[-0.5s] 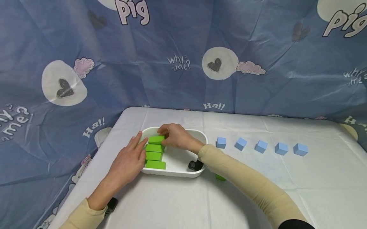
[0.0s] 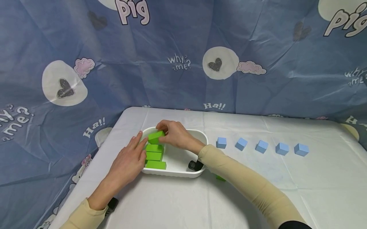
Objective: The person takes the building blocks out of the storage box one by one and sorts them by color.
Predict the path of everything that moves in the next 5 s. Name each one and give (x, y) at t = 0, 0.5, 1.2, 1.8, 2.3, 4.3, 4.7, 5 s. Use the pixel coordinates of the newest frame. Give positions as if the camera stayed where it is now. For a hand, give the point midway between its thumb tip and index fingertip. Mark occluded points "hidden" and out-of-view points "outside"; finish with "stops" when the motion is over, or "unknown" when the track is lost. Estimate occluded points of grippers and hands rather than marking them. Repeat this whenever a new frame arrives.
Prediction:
green rectangular block: (157, 137) (156, 131) (152, 123) (159, 124) (180, 127) (239, 148) (246, 158) (247, 164)
right hand: (154, 134) (155, 127) (153, 119) (160, 121) (181, 125) (239, 148) (245, 157) (247, 162)

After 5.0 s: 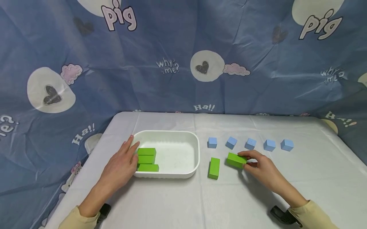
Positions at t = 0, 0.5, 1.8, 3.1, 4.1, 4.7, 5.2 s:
green rectangular block: (236, 161) (236, 167) (234, 170) stops
right hand: (236, 160) (236, 167) (237, 162) (214, 142) (186, 131) (169, 127) (152, 128)

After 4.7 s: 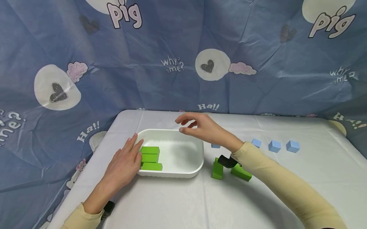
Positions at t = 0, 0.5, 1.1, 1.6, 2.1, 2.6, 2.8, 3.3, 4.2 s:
green rectangular block: (150, 150) (150, 150) (150, 150) (150, 150) (149, 150) (150, 149) (149, 149) (148, 148) (147, 140)
right hand: (173, 127) (157, 127) (148, 133) (148, 146) (150, 150) (150, 150) (150, 150) (149, 147) (147, 136)

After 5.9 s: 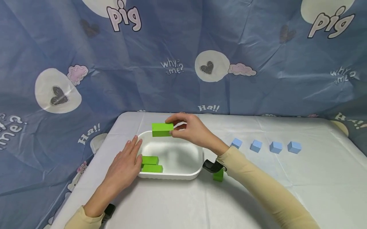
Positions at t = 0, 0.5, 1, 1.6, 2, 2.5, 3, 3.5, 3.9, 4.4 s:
green rectangular block: (162, 130) (176, 130) (191, 130) (207, 132) (217, 133) (234, 132) (247, 134) (260, 141) (266, 149) (269, 161)
right hand: (165, 128) (179, 128) (193, 129) (209, 132) (219, 133) (236, 133) (249, 135) (262, 142) (267, 150) (270, 160)

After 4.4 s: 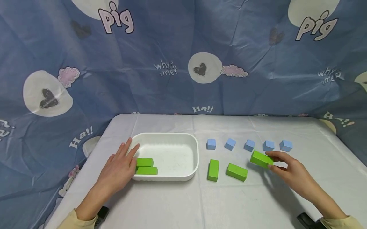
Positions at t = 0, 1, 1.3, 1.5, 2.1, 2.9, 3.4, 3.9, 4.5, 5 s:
green rectangular block: (261, 160) (261, 170) (261, 169) (261, 169) (256, 168) stops
right hand: (262, 159) (259, 170) (258, 170) (258, 170) (262, 159) (242, 148) (230, 143) (222, 142) (211, 135) (202, 134)

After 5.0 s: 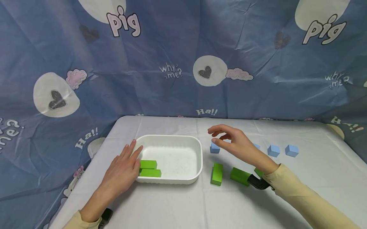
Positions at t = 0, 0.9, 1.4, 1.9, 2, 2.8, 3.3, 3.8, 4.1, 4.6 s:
right hand: (206, 136) (189, 130) (174, 129) (156, 128) (152, 127) (143, 141) (144, 157) (144, 164) (146, 161) (146, 161)

